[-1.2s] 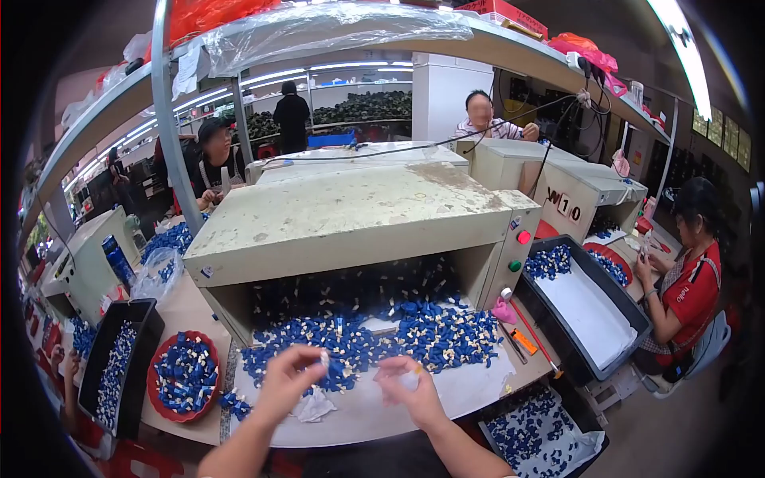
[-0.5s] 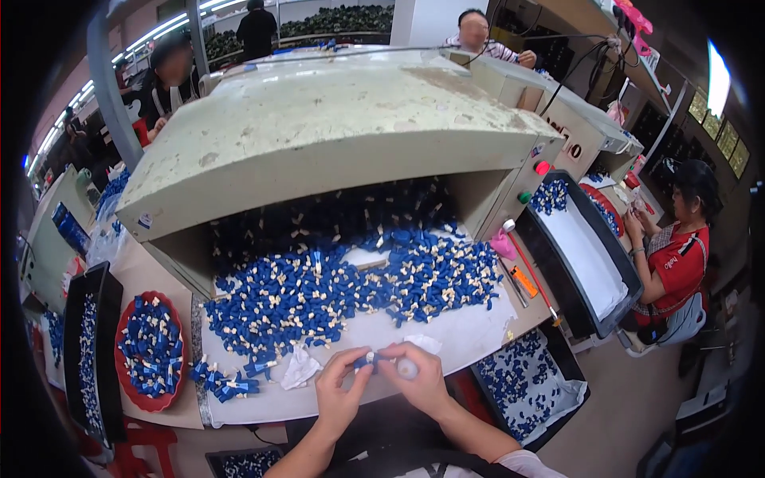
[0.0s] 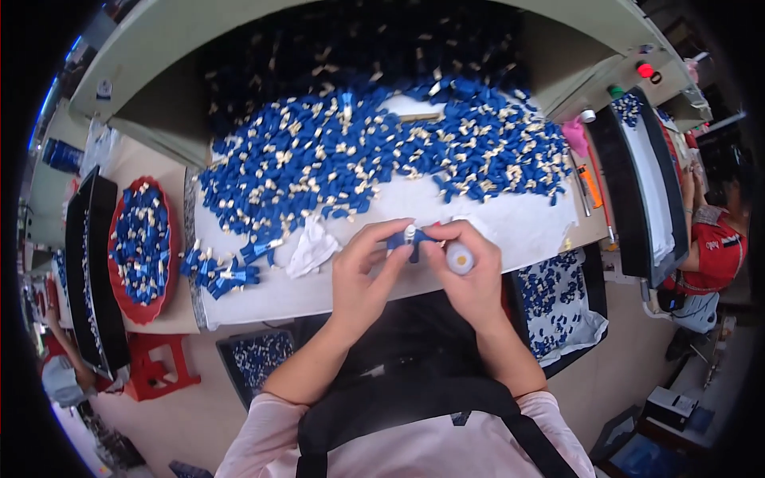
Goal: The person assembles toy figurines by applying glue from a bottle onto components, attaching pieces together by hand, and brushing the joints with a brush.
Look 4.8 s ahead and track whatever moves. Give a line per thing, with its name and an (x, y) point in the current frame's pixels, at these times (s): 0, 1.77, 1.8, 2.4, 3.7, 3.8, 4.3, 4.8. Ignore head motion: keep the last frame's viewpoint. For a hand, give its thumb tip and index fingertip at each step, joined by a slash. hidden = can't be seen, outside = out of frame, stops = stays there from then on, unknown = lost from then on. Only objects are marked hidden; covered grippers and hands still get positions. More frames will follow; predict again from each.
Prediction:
blue figurine body: (409, 237) (419, 263) (419, 261) (421, 263) (422, 261) (418, 265) (414, 271) (401, 276)
blue figurine arm: (426, 237) (432, 263) (433, 263) (439, 265) hidden hidden hidden hidden
glue bottle with yellow nozzle: (459, 257) (467, 277) (468, 279) (468, 281) (530, 216) stops
thin metal tool: (580, 189) (580, 189) (580, 189) (580, 189) (579, 165) (578, 163) hidden hidden
left hand: (407, 251)/(406, 225) (407, 269)/(411, 258) (409, 269)/(412, 257) (420, 271)/(421, 249) (429, 275)/(434, 238) (435, 284)/(434, 242) (416, 283)/(429, 252) (393, 290)/(413, 258)
right hand: (425, 250)/(431, 240) (431, 272)/(436, 259) (432, 274)/(438, 259) (436, 278)/(445, 256) (578, 177)/(581, 166) (579, 177)/(585, 162) (530, 279)/(529, 252) (439, 309)/(429, 287)

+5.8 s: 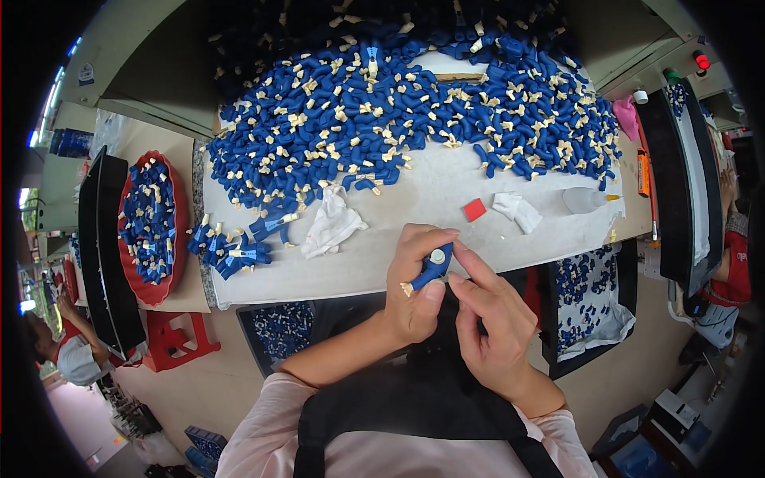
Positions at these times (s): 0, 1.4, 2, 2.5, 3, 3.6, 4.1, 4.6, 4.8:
blue figurine body: (436, 261) (433, 264) (433, 264) (430, 262) (429, 261) (429, 259) (430, 243) (452, 246) (446, 267)
thin metal tool: (445, 278) (441, 281) (440, 279) (439, 278) (440, 279) (438, 277) (650, 192) stops
left hand: (440, 285)/(448, 231) (437, 291)/(445, 234) (440, 289)/(442, 232) (438, 284)/(438, 230) (434, 286)/(439, 231) (437, 283)/(439, 231) (426, 253)/(435, 212) (465, 257)/(448, 222) (458, 265)/(452, 242)

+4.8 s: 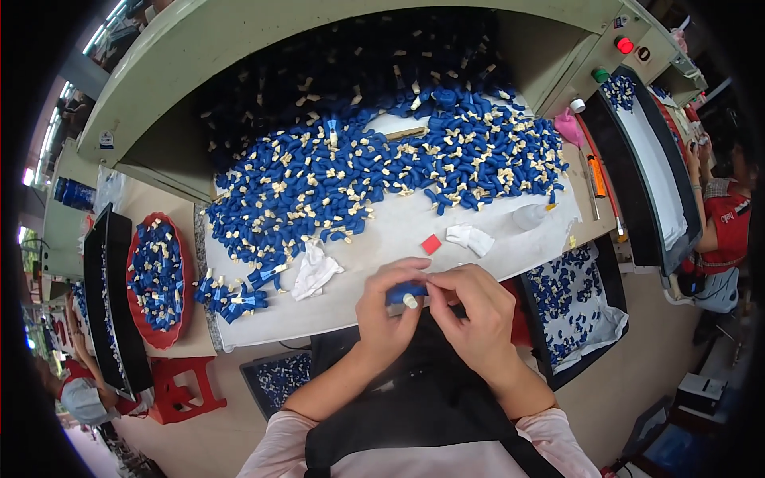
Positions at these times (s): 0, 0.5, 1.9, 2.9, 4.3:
blue figurine body: (406, 294) (420, 288) (427, 279) (400, 276) (393, 281)
blue figurine arm: hidden (442, 290) (449, 276) (471, 273) (432, 268)
left hand: (420, 293)/(407, 273) (418, 297)/(408, 278) (431, 286)/(431, 264) (385, 272)/(403, 256) (427, 281)/(422, 264)
right hand: (426, 293)/(439, 279) (444, 294)/(447, 280) (450, 286)/(454, 269) (475, 276)/(476, 265) (443, 280)/(437, 273)

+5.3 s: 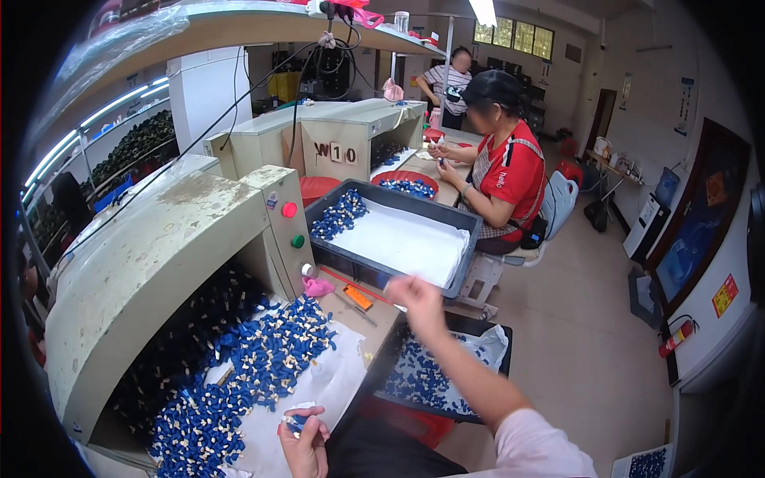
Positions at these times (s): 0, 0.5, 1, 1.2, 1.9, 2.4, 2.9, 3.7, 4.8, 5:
blue figurine body: (295, 424) (288, 438) (267, 443) (264, 442) (278, 451) (292, 455) (299, 454) (302, 454) (295, 461) (294, 464)
blue figurine arm: (299, 426) (302, 419) (280, 425) (277, 425) (293, 430) (299, 431) (303, 430) (305, 430) (299, 437) (297, 440)
left hand: (317, 418)/(304, 411) (306, 429)/(295, 430) (282, 430)/(271, 433) (280, 430)/(270, 434) (295, 435)/(286, 438) (299, 438)/(291, 441) (299, 439)/(291, 429) (301, 440)/(294, 428) (299, 443)/(292, 437) (297, 446)/(290, 440)
right hand: (396, 289)/(395, 288) (315, 428)/(314, 421) (417, 246)/(415, 227) (447, 226)/(446, 214) (305, 427)/(297, 424) (306, 429)/(303, 425) (311, 428)/(307, 425) (311, 429)/(310, 426) (305, 435)/(307, 436) (303, 440)/(305, 440)

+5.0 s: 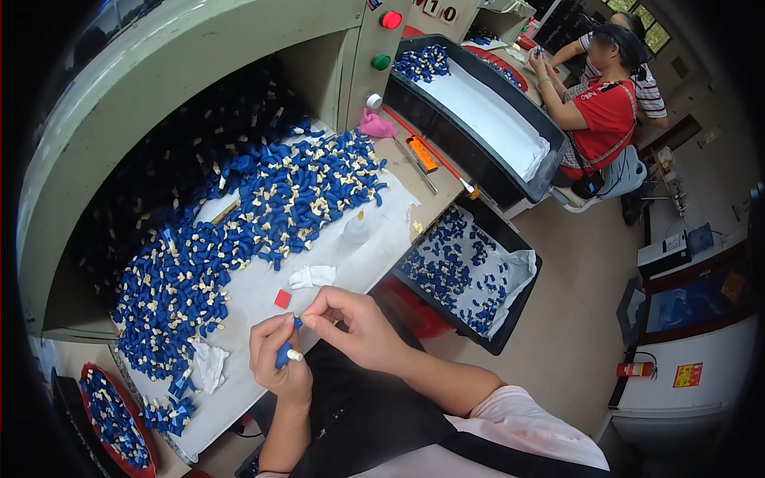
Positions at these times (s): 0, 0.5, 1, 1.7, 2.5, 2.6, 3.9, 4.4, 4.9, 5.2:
blue figurine body: (286, 355) (280, 331) (281, 332) (290, 330) (264, 326) (261, 331) hidden hidden hidden hidden
blue figurine arm: (298, 321) (289, 313) (287, 314) (302, 323) (279, 311) (278, 316) hidden hidden hidden hidden
left hand: (294, 328)/(289, 320) (306, 317)/(299, 303) (309, 318)/(304, 303) (316, 330)/(318, 315) (287, 319)/(284, 308) (284, 323)/(279, 312) (253, 397)/(241, 381) (226, 402)/(228, 386) (227, 380)/(221, 363) (232, 363)/(224, 348)
right hand: (308, 324)/(310, 323) (319, 310)/(319, 303) (317, 312)/(315, 301) (327, 321)/(324, 315) (328, 286)/(319, 271) (310, 310)/(299, 290) (505, 91)/(503, 86) (512, 76)/(512, 71) (517, 64)/(512, 66) (517, 62)/(514, 63)

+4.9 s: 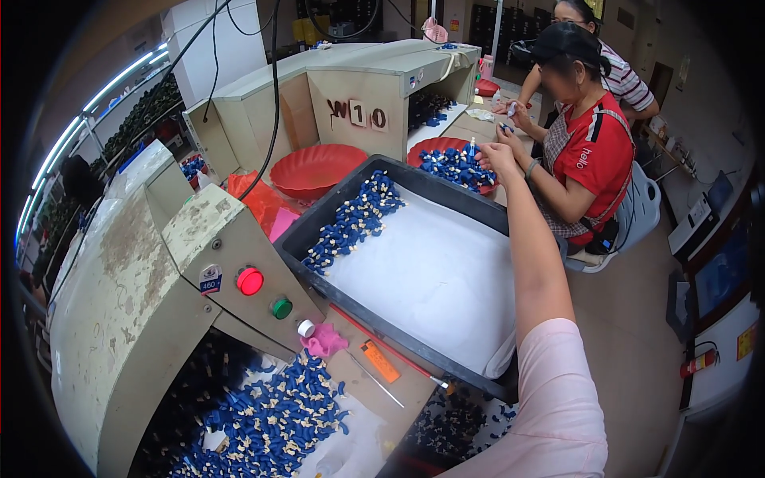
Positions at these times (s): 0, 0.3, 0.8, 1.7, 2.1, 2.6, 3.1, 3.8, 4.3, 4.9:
glue bottle with yellow nozzle: outside outside outside outside outside outside (337, 453) outside stops
right hand: (479, 145)/(475, 149) (479, 142)/(476, 143) (507, 216)/(498, 205) outside outside/(303, 476) (318, 476)/(311, 472) (345, 449)/(348, 426) outside outside outside

